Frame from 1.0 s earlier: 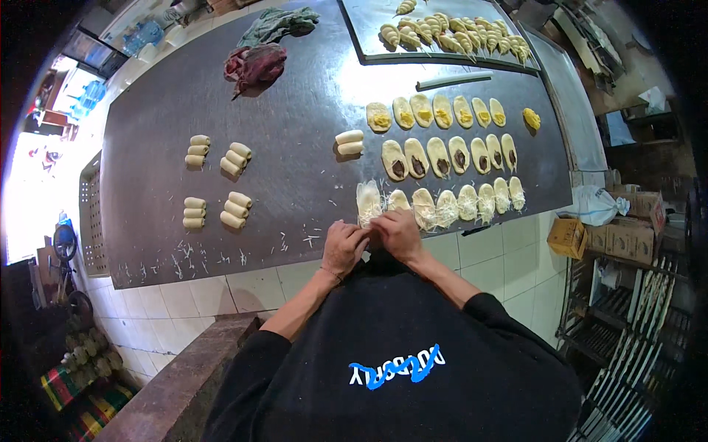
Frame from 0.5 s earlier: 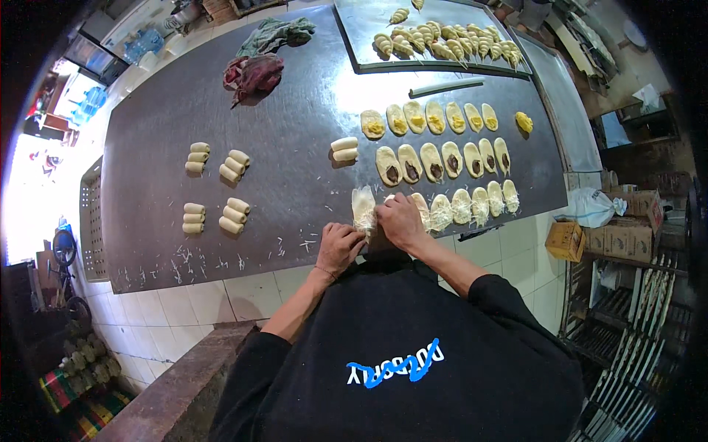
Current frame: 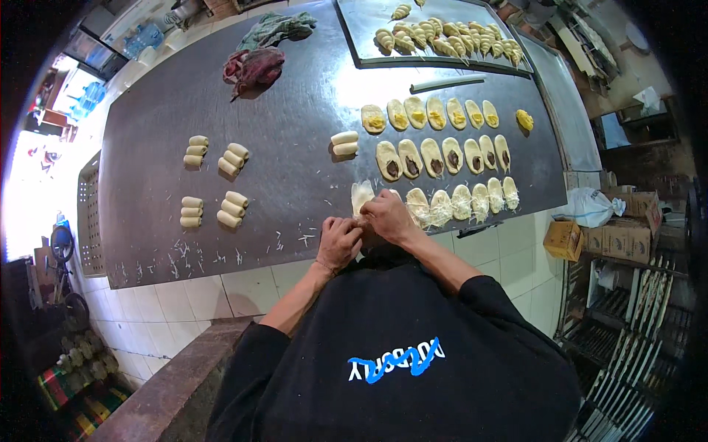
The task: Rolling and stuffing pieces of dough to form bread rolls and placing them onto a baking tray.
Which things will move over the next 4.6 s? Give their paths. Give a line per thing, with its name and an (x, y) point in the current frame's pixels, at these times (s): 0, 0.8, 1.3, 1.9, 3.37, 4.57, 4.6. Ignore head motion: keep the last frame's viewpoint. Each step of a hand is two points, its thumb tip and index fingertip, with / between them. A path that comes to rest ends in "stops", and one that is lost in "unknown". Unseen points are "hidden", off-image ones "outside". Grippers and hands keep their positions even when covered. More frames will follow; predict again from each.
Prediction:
cheese-filled dough piece: (362, 203) (365, 209) (363, 201) (362, 193) (346, 163) (341, 176) (341, 176)
pair of rolled dough pieces: (345, 143) (345, 143) (345, 143) (345, 143) (345, 147) (343, 159) (343, 159)
left hand: (361, 238)/(362, 229) (364, 238)/(364, 230) (359, 209)/(350, 208) (344, 155)/(340, 153) (339, 171)/(319, 151) (319, 166)/(328, 167) (323, 167)/(331, 170)
right hand: (366, 214)/(364, 212) (386, 218)/(387, 211) (375, 205)/(381, 204) (368, 180)/(369, 175) (361, 160)/(364, 135) (372, 135)/(371, 134) (362, 137)/(362, 136)

